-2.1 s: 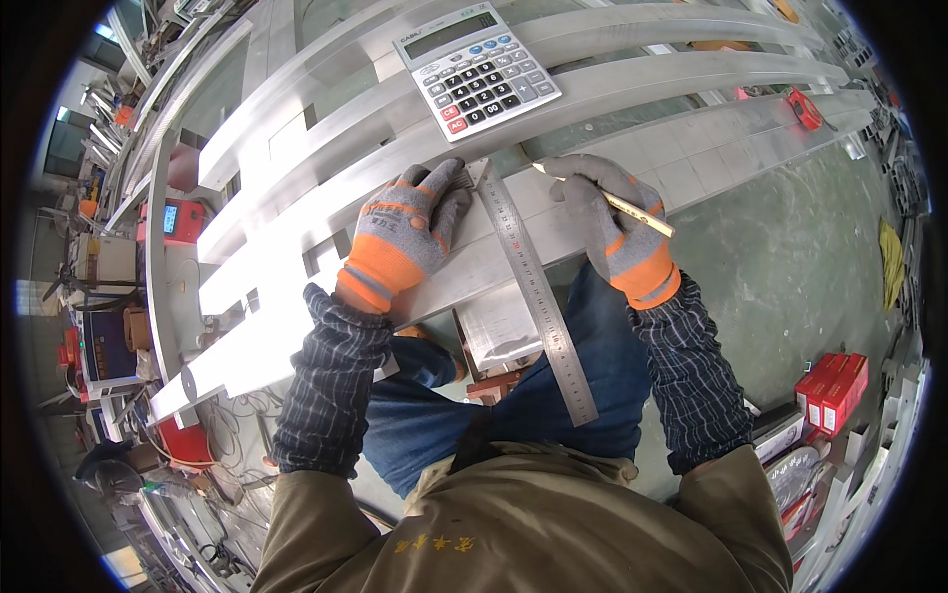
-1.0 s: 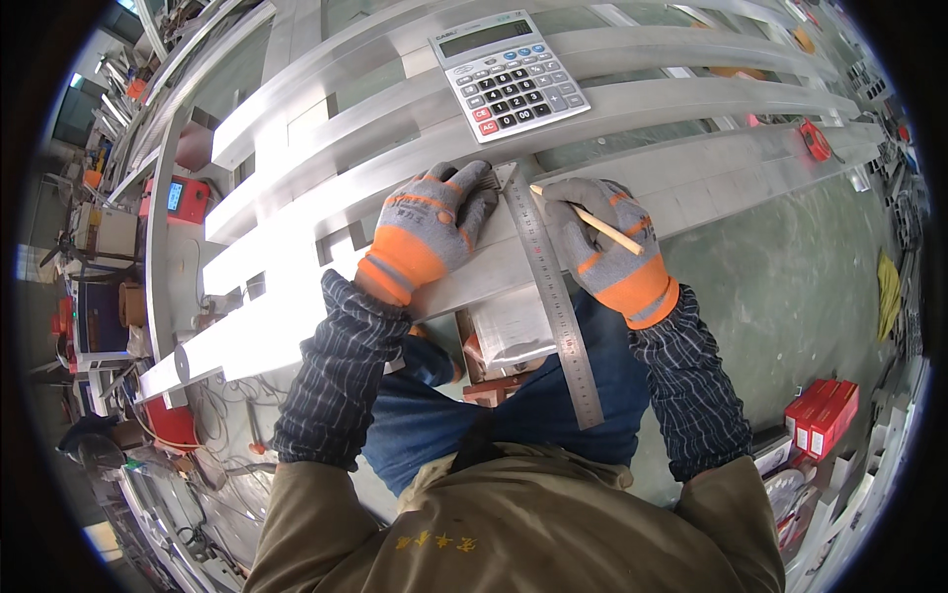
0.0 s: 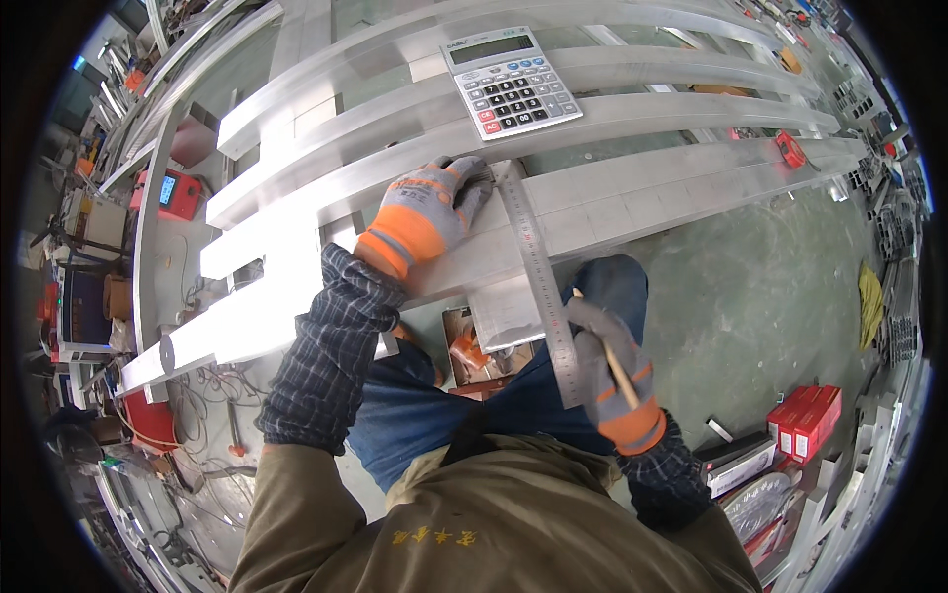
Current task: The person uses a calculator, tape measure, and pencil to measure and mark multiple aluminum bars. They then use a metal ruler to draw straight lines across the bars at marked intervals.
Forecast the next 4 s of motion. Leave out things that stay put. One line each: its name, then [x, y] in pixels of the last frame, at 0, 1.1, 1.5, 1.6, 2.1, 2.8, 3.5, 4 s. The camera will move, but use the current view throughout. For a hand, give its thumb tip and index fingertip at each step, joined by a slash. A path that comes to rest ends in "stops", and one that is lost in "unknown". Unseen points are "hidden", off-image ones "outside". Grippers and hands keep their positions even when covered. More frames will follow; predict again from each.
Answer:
steel try square ruler: [539, 279] [498, 289] [500, 289] [499, 289] [507, 292] [510, 291] [506, 289] [454, 302]
wooden pencil: [609, 350] [562, 365] [564, 362] [563, 362] [573, 266] [533, 221] [589, 309] [503, 378]
left hand: [478, 192]/[472, 165] [444, 206]/[440, 176] [444, 206]/[442, 178] [443, 206]/[441, 179] [445, 205]/[443, 176] [447, 205]/[443, 178] [451, 204]/[442, 177] [408, 220]/[394, 195]
right hand: [581, 337]/[573, 311] [542, 359]/[534, 326] [540, 358]/[531, 323] [543, 358]/[535, 324] [547, 258]/[543, 237] [511, 217]/[506, 201] [558, 313]/[548, 292] [481, 382]/[467, 348]

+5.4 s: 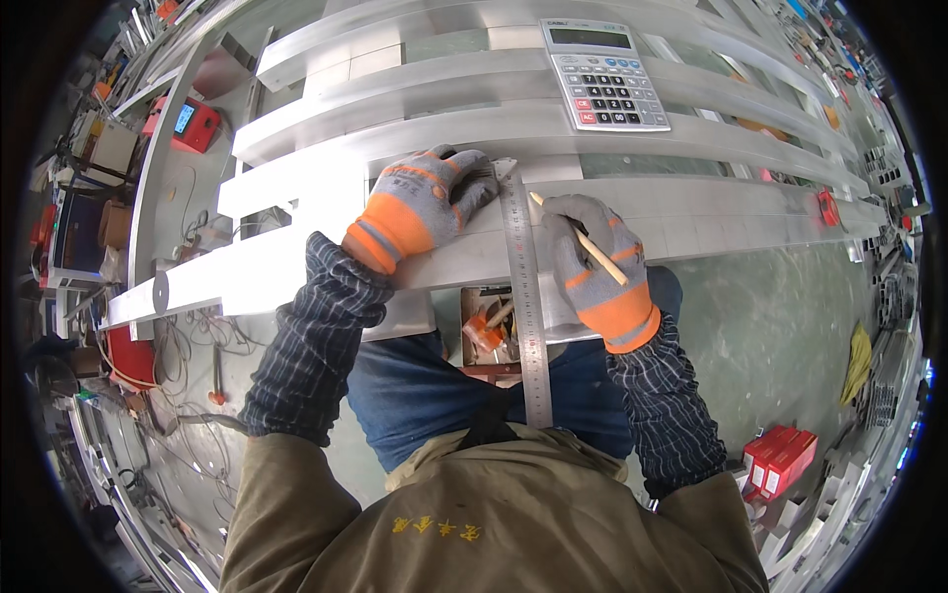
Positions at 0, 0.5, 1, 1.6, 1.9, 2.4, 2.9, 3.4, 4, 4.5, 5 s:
steel try square ruler: [526, 288] [529, 288] [526, 287] [475, 294] [474, 295] [483, 293] [488, 293] [490, 293] [487, 292] [464, 283] [427, 305]
wooden pencil: [581, 239] [572, 229] [611, 333] [510, 388] [519, 388] [548, 381] [539, 244] [523, 234] [566, 335] [539, 388] [468, 400]
left hand: [487, 191]/[475, 165] [489, 190]/[475, 163] [490, 189]/[475, 163] [445, 197]/[430, 165] [444, 197]/[433, 165] [441, 196]/[436, 166] [446, 194]/[440, 165] [443, 194]/[438, 164] [443, 193]/[437, 165] [434, 186]/[425, 161] [402, 207]/[392, 175]
right hand: [557, 232]/[555, 211] [552, 223]/[548, 207] [587, 330]/[584, 317] [486, 388]/[479, 348] [497, 388]/[486, 347] [528, 366]/[517, 351] [515, 240]/[513, 215] [505, 226]/[499, 208] [535, 328]/[530, 312] [516, 389]/[507, 364] [447, 415]/[436, 370]

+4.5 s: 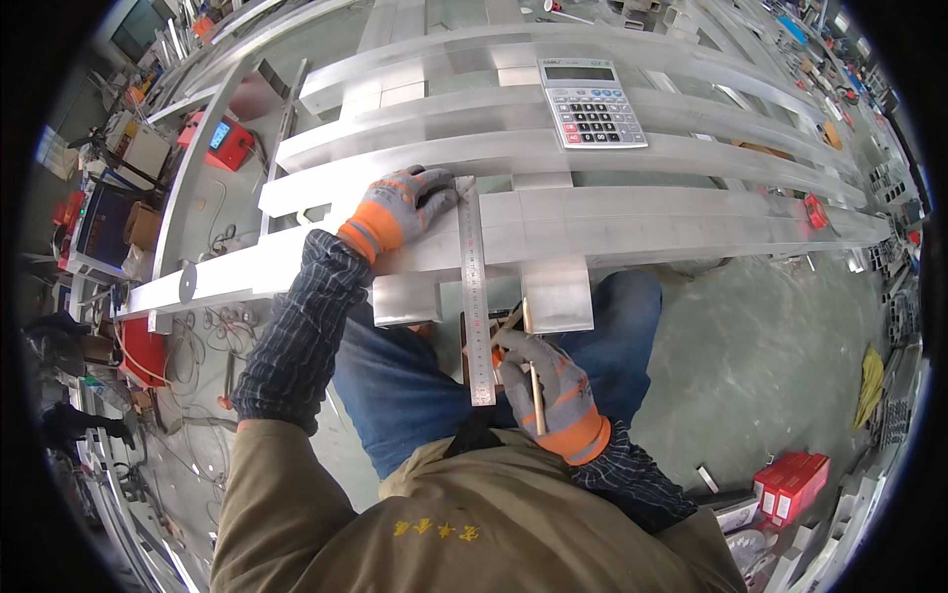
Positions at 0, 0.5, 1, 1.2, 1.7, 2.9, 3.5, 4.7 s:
steel try square ruler: [474, 285] [439, 291] [464, 293] [459, 291] [450, 294] [463, 295] [467, 293] [416, 292]
wooden pencil: [533, 366] [469, 372] [530, 325] [540, 301] [533, 268] [492, 240] [488, 230] [441, 361]
left hand: [451, 197]/[445, 178] [424, 212]/[417, 188] [432, 207]/[428, 181] [427, 209]/[425, 182] [422, 214]/[422, 192] [428, 206]/[429, 183] [432, 204]/[431, 186] [398, 214]/[396, 191]
right hand: [513, 367]/[505, 341] [448, 387]/[441, 341] [512, 321]/[501, 287] [522, 297]/[515, 257] [513, 259]/[502, 242] [474, 238]/[470, 220] [471, 227]/[469, 215] [422, 356]/[419, 325]

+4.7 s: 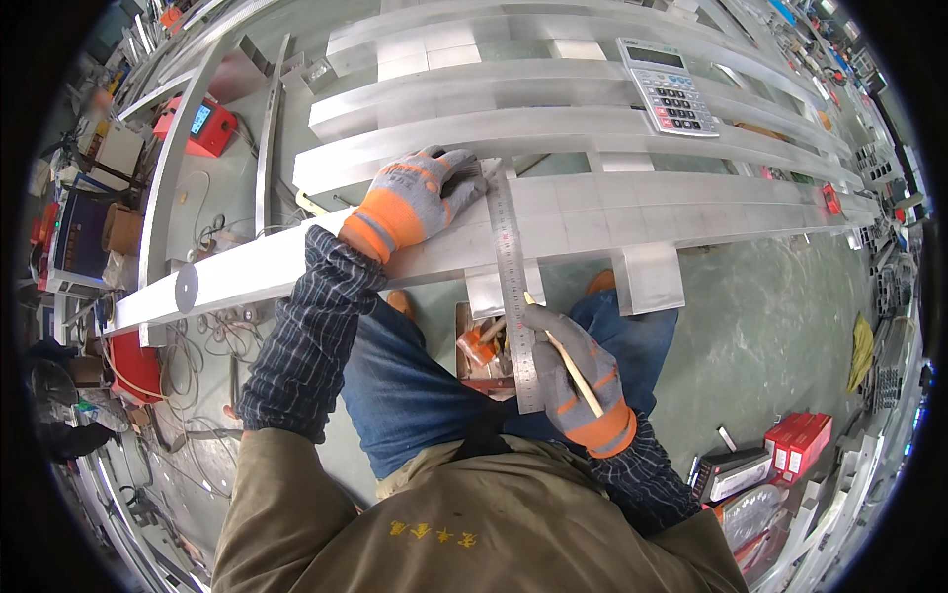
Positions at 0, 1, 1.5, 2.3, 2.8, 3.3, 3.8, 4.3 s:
steel try square ruler: [512, 279] [517, 281] [520, 281] [522, 278] [464, 287] [471, 286] [475, 285] [481, 286]
wooden pencil: [564, 354] [597, 253] [556, 211] [572, 352] [517, 368] [525, 366] [529, 364] [555, 312]
left hand: [473, 189]/[460, 162] [475, 185]/[466, 163] [473, 188]/[467, 160] [477, 182]/[468, 161] [430, 194]/[421, 170] [429, 194]/[430, 164] stops
right hand: [539, 352]/[534, 317] [569, 246]/[570, 220] [538, 205]/[534, 189] [549, 341]/[542, 305] [493, 368]/[484, 330] [501, 364]/[493, 326] [503, 360]/[496, 323] [528, 301]/[525, 286]

